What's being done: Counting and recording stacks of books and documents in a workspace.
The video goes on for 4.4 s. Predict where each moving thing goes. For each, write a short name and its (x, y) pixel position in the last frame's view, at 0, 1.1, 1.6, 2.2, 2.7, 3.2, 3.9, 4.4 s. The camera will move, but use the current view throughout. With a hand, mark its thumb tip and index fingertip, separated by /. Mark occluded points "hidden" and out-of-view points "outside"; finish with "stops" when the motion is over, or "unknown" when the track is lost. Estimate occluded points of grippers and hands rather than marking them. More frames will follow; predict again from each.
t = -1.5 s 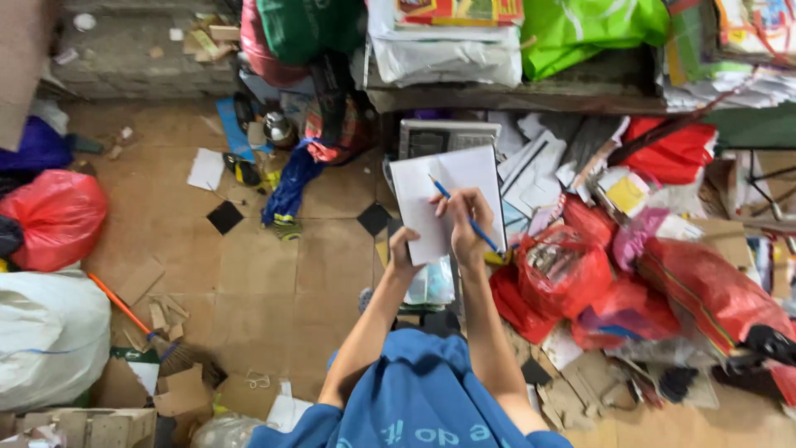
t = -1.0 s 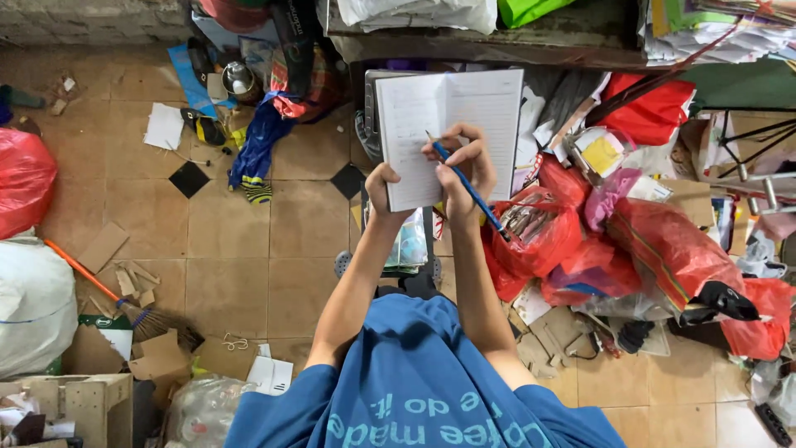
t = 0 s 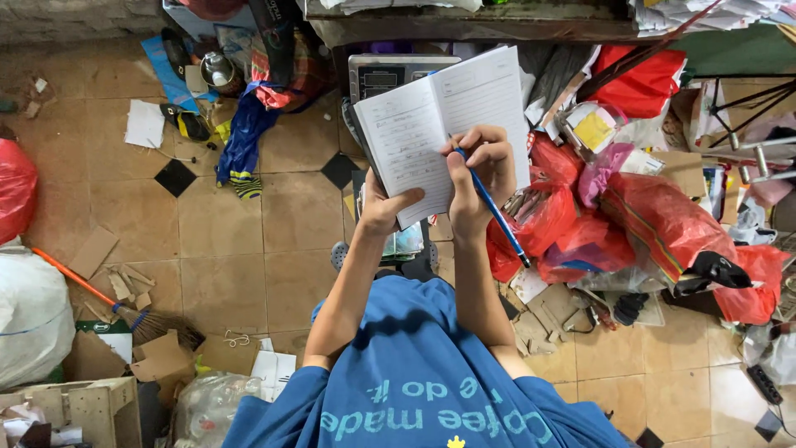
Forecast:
black pocket diary with lined pages: (443, 134) (458, 138) (461, 143) (459, 145) (457, 146) (456, 151) stops
blue pencil: (489, 200) (515, 199) (488, 208) (485, 206) (484, 203) (478, 211) (489, 205) (486, 214)
left hand: (421, 194)/(415, 159) (434, 202)/(435, 173) (422, 201)/(422, 166) (420, 198)/(421, 159) (423, 203)/(422, 158) (422, 206)/(425, 160) (421, 209)/(425, 164) (423, 209)/(429, 166)
right hand: (453, 155)/(472, 161) (471, 151)/(485, 164) (419, 186)/(440, 189) (417, 186)/(438, 190) (416, 184)/(436, 189) (415, 188)/(434, 193) (421, 188)/(441, 193) (420, 190)/(440, 196)

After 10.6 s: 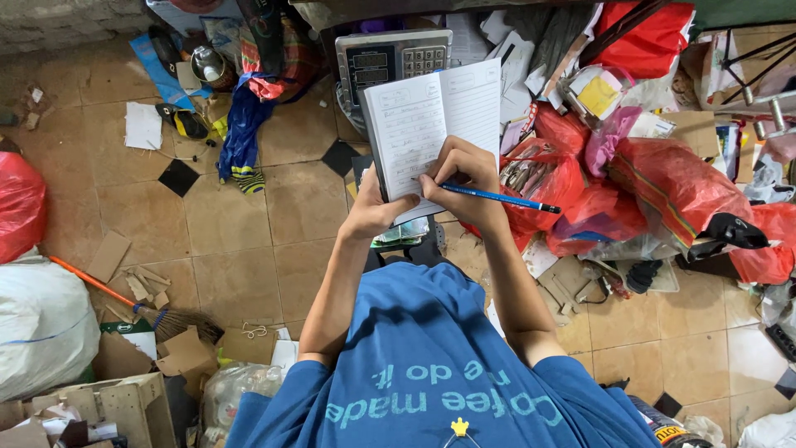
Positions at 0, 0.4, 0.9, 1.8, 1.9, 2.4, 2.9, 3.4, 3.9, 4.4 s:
black pocket diary with lined pages: (437, 136) (436, 135) (437, 135) (438, 135) (437, 136) (444, 141) (450, 147) (443, 155) (443, 138) (444, 134)
blue pencil: (491, 195) (490, 194) (490, 194) (489, 201) (489, 201) (500, 206) (502, 223) (499, 209) (498, 215) (495, 219)
left hand: (414, 200)/(414, 162) (415, 200)/(413, 160) (416, 200)/(410, 154) (414, 202)/(410, 154) (413, 202)/(410, 154) (420, 205)/(417, 162) (420, 208)/(417, 164) (435, 204)/(427, 170) (422, 192)/(416, 162) (423, 193)/(409, 158)
right hand: (420, 180)/(442, 184) (420, 180)/(442, 183) (421, 178)/(442, 183) (424, 175)/(449, 183) (423, 176)/(447, 184) (437, 180)/(462, 190) (443, 184)/(463, 195) (446, 173)/(462, 188) (441, 177)/(455, 189) (435, 186)/(451, 189)

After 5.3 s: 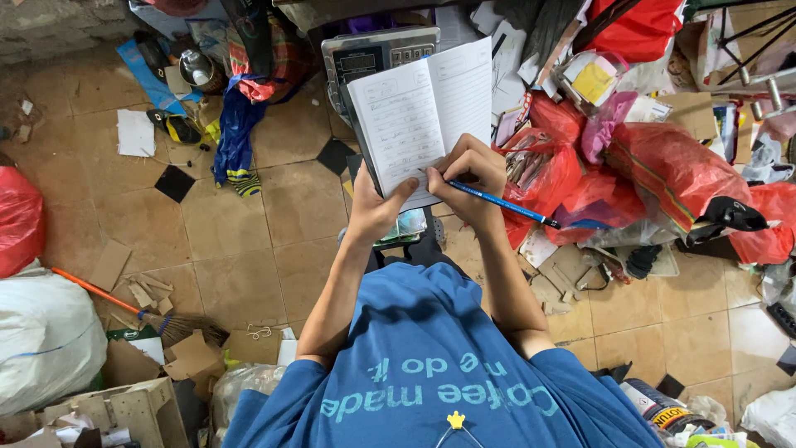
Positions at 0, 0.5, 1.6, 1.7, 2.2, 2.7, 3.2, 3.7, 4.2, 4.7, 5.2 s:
black pocket diary with lined pages: (428, 122) (421, 121) (413, 115) (413, 115) (409, 112) (403, 116) (397, 118) (412, 122) (418, 132) stops
blue pencil: (491, 199) (484, 194) (480, 186) (480, 185) (480, 179) (482, 173) (487, 170) (500, 195) (507, 193) (514, 189) (518, 184)
left hand: (415, 181)/(401, 151) (410, 181)/(397, 151) (401, 176)/(388, 140) (400, 175)/(386, 139) (398, 173)/(383, 138) (397, 171)/(383, 136) (396, 172)/(380, 136) (394, 180)/(379, 146) (400, 187)/(387, 152) (407, 187)/(395, 149) (409, 188)/(396, 152)
right hand: (428, 169)/(449, 176) (421, 166)/(445, 175) (417, 157)/(443, 169) (417, 156)/(441, 168) (416, 151)/(439, 165) (418, 147)/(441, 160) (426, 145)/(447, 158) (430, 162)/(451, 169) (429, 168)/(451, 174) (441, 160)/(465, 173) (444, 162)/(469, 174)

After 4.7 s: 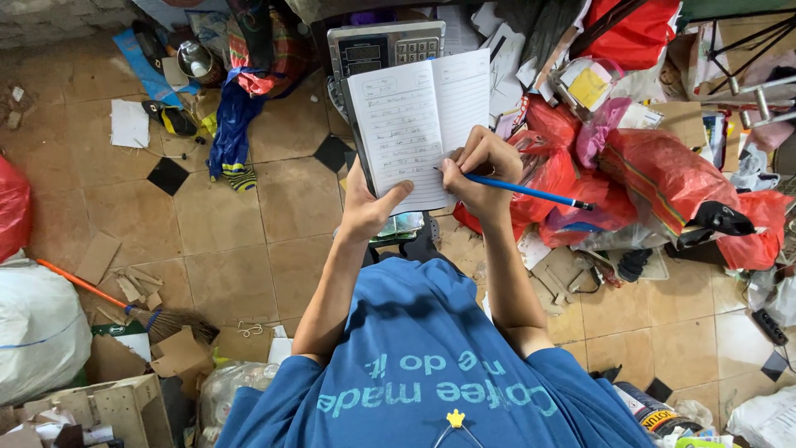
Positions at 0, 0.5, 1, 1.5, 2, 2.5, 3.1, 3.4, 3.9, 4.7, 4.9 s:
blue pencil: (517, 188) (520, 184) (523, 186) (521, 187) (521, 190) (520, 187) (524, 177) (526, 175) (526, 175) (551, 160) (565, 173)
right hand: (446, 158)/(469, 172) (448, 160)/(472, 173) (449, 160)/(474, 172) (445, 162)/(473, 172) (443, 162)/(470, 173) (448, 160)/(473, 171) (451, 158)/(479, 169) (449, 156)/(479, 168) (453, 155)/(479, 166) (501, 135)/(506, 145) (543, 137)/(499, 139)

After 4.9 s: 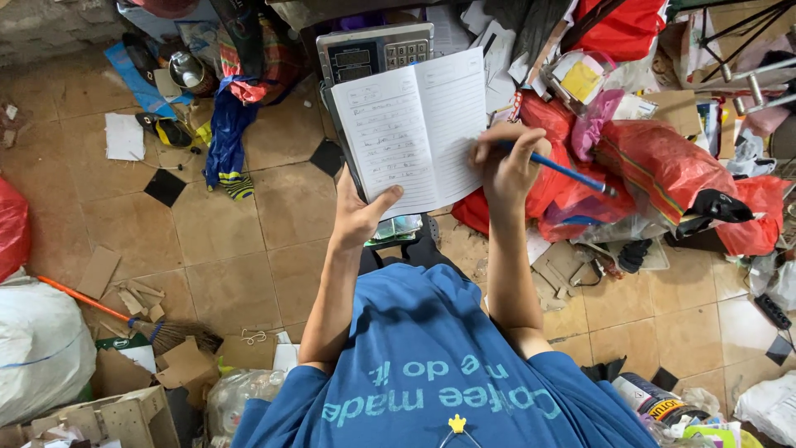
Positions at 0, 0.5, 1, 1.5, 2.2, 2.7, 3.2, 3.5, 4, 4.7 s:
black pocket diary with lined pages: (414, 133) (418, 147) (409, 136) (400, 146) (402, 152) (374, 161) (378, 169) (401, 162) (485, 157) (514, 146)
blue pencil: (557, 168) (519, 169) (484, 183) (424, 181) (402, 153) (376, 163) hidden hidden hidden hidden
left hand: (400, 188)/(388, 154) (360, 187)/(378, 156) (373, 140)/(400, 122) (373, 147)/(395, 140) (375, 159)/(391, 141) (345, 165)/(375, 154) (375, 180)/(364, 143) (401, 175)/(388, 144) (483, 160)/(463, 146) (480, 156)/(453, 134)
right hand: (534, 133)/(491, 137) (465, 136)/(497, 132) (450, 133)/(488, 140) (418, 123)/(401, 103) (398, 182)/(400, 159) (399, 186)/(404, 159) (384, 196)/(393, 195) (407, 198)/(414, 182) (500, 196)/(503, 176) (517, 169)/(515, 155)

